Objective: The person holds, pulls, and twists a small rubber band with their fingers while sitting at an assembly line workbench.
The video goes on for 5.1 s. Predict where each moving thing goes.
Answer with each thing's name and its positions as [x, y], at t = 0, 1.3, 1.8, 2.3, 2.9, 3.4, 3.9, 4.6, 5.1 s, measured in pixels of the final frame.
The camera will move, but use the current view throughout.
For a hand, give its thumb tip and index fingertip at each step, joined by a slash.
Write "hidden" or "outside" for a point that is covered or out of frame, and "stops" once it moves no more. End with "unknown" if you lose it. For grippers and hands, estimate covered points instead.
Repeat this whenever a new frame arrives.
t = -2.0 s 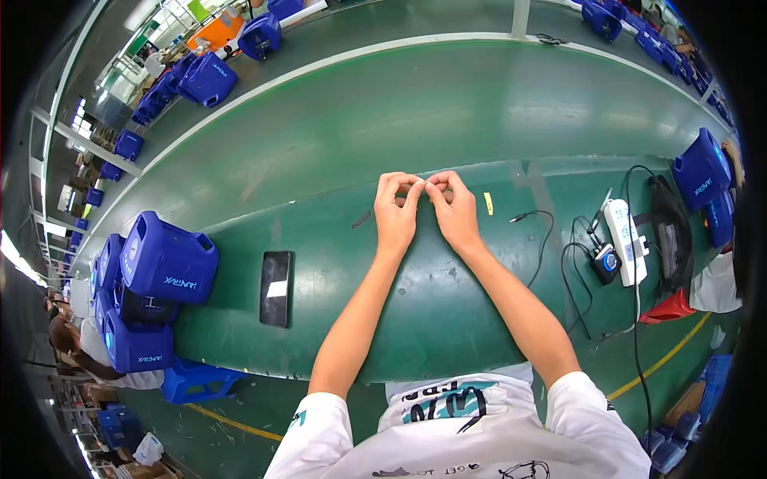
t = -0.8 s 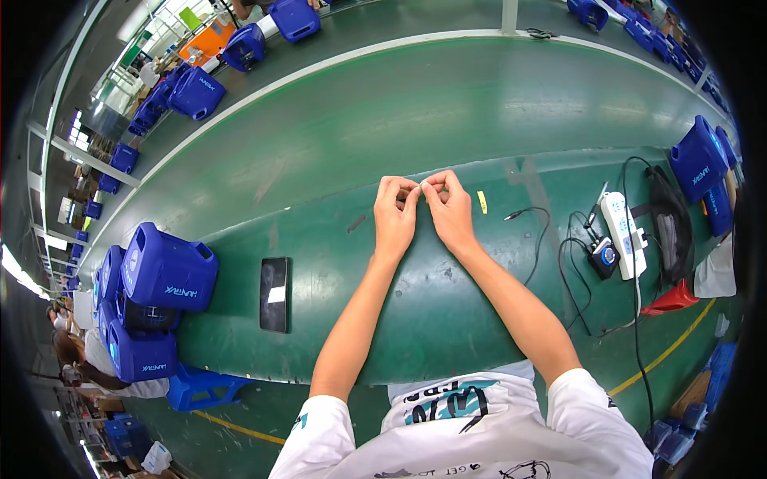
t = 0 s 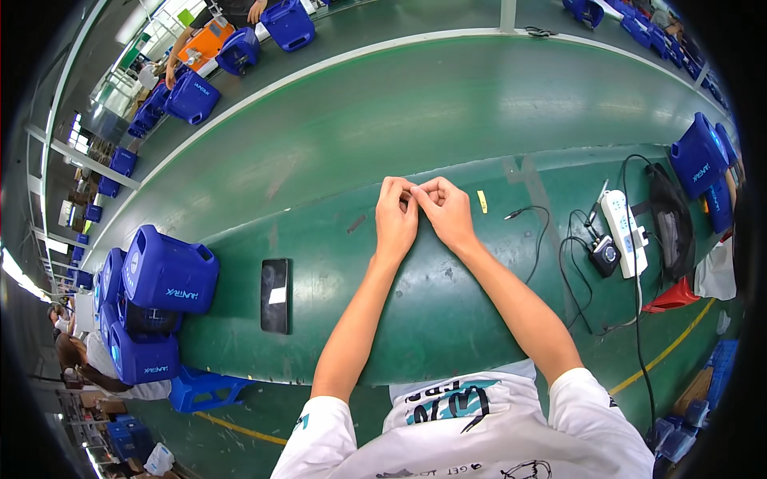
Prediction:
right hand: [417, 188]/[422, 194] [410, 205]/[414, 206] [409, 206]/[413, 207] [412, 198]/[418, 201] [420, 186]/[426, 187] [421, 182]/[425, 184] stops

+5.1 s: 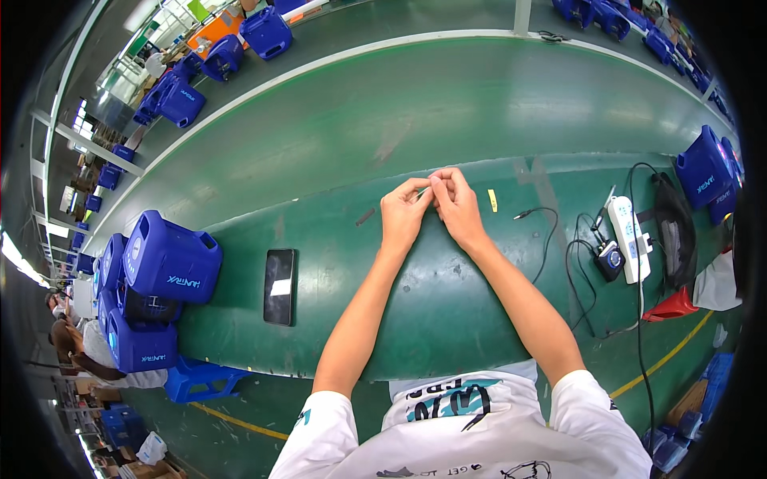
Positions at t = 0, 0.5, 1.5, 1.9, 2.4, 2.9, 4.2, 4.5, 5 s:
small pale rubber band: [423, 189] [425, 197] [430, 203] hidden hidden hidden hidden hidden hidden
left hand: [432, 188]/[433, 185] [435, 194]/[436, 193] [442, 205]/[442, 202] [445, 202]/[446, 199] [445, 204]/[442, 198] [444, 200]/[442, 196] [427, 180]/[432, 185] [426, 184]/[425, 195] [421, 183]/[419, 193]
right hand: [436, 179]/[434, 181] [433, 181]/[433, 195] [437, 178]/[439, 199] [441, 172]/[435, 203] [442, 174]/[440, 199] [443, 175]/[439, 196] [434, 180]/[422, 184] [432, 182]/[426, 180] [431, 182]/[428, 187]

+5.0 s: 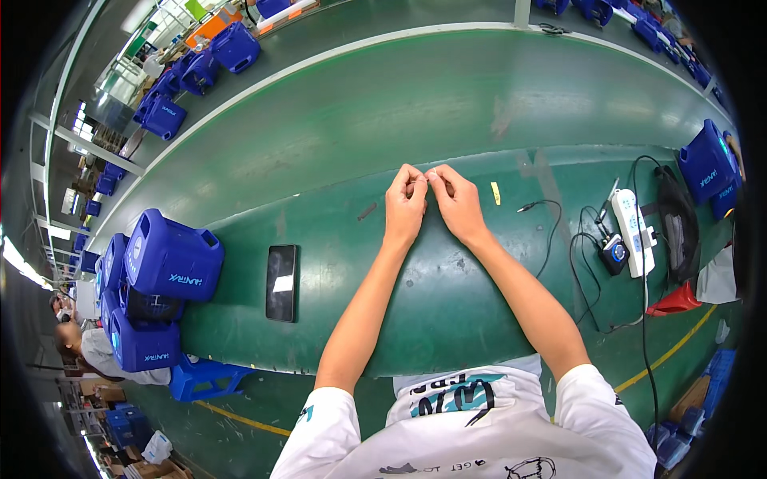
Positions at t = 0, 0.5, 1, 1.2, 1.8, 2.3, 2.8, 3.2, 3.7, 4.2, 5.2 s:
small pale rubber band: hidden hidden hidden hidden [417, 188] [432, 167] [431, 174] hidden hidden hidden [425, 193]
left hand: [424, 177]/[422, 186] [423, 180]/[420, 193] [426, 178]/[416, 197] [425, 175]/[415, 195] [408, 164]/[408, 175] [419, 170]/[429, 157] [418, 171]/[430, 164] [423, 174]/[434, 173] [431, 177]/[436, 175] [427, 177]/[426, 174] [419, 177]/[418, 171]
right hand: [434, 175]/[431, 180] [425, 187]/[427, 198] [424, 206]/[429, 215] [422, 210]/[428, 216] [421, 200]/[427, 204] [432, 186]/[431, 166] [431, 187]/[430, 188] [431, 188]/[428, 192] [432, 188]/[428, 192] [427, 190]/[432, 196] [432, 194]/[435, 206]

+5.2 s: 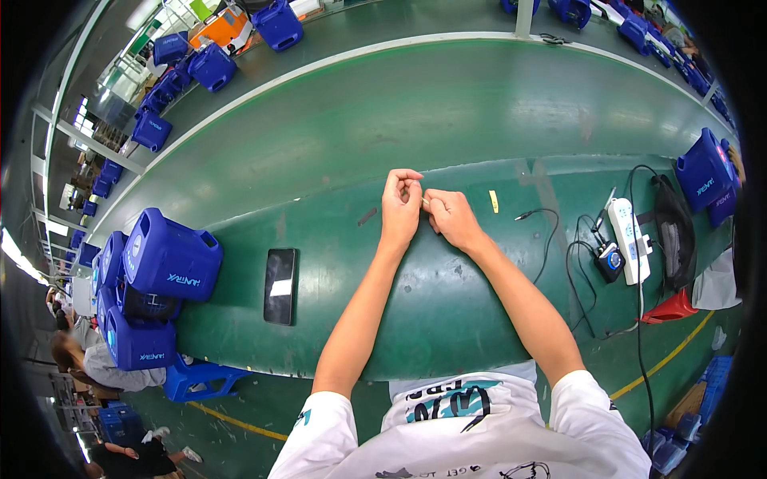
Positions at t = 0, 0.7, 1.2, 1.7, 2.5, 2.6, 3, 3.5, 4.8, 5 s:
small pale rubber band: [424, 199] [415, 191] [422, 191] [424, 182] [421, 183] [421, 183] [418, 182] [428, 180] [436, 175] [437, 174]
left hand: [419, 182]/[418, 176] [407, 177]/[406, 172] [412, 180]/[412, 177] [410, 176]/[410, 174] [413, 176]/[413, 173] [413, 176]/[413, 173] [413, 177]/[415, 174] [423, 177]/[426, 179] [431, 179]/[427, 179] [434, 176]/[430, 177]
right hand: [431, 200]/[434, 211] [426, 199]/[420, 196] [433, 193]/[424, 187] [435, 190]/[420, 183] [427, 188]/[429, 187] [427, 188]/[429, 188] [425, 190]/[426, 186] [421, 196]/[430, 195] [434, 179]/[436, 185] [440, 177]/[442, 182]

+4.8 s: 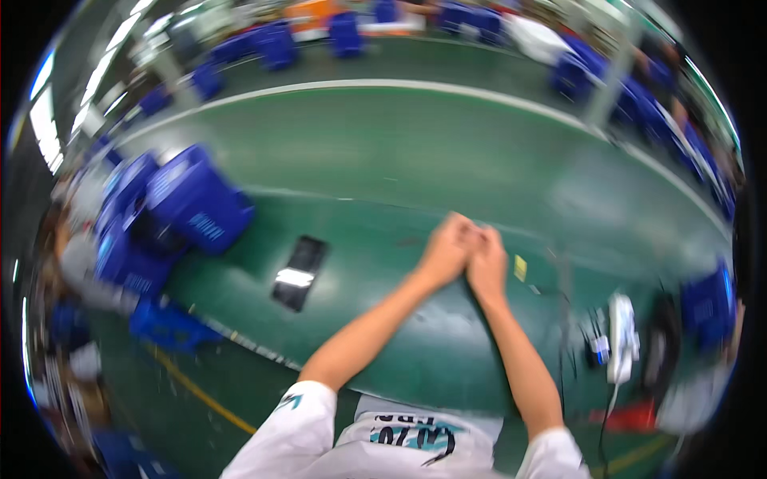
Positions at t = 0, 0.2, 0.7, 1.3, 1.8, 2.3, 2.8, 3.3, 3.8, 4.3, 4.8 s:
small pale rubber band: [477, 227] [478, 227] [484, 224] [464, 219] [465, 223] [470, 215] [476, 214] [465, 216] [467, 217] [461, 214] [472, 213]
left hand: [473, 229]/[468, 228] [476, 228]/[472, 227] [477, 233]/[474, 229] [466, 228]/[463, 229] [463, 225]/[460, 227] [466, 220]/[460, 221] [469, 220]/[464, 221] [463, 218]/[459, 220] [464, 220]/[461, 222] [460, 220]/[460, 220] [468, 216]/[466, 219]
right hand: [475, 231]/[473, 236] [479, 230]/[478, 235] [486, 228]/[486, 231] [465, 222]/[469, 231] [468, 223]/[470, 234] [481, 210]/[482, 215] [484, 210]/[485, 212] [466, 222]/[469, 222] [475, 217]/[471, 215] [469, 219]/[464, 215] [480, 213]/[483, 219]

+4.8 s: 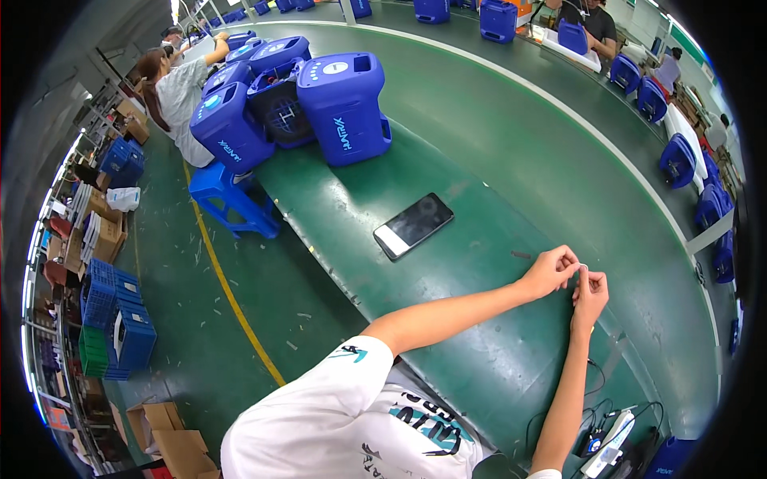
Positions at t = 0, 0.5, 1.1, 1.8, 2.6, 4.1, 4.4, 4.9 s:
right hand: [586, 268]/[585, 275] [587, 269]/[583, 266] [591, 269]/[589, 265] [591, 274]/[593, 286] [588, 274]/[591, 299] [578, 271]/[578, 273] stops

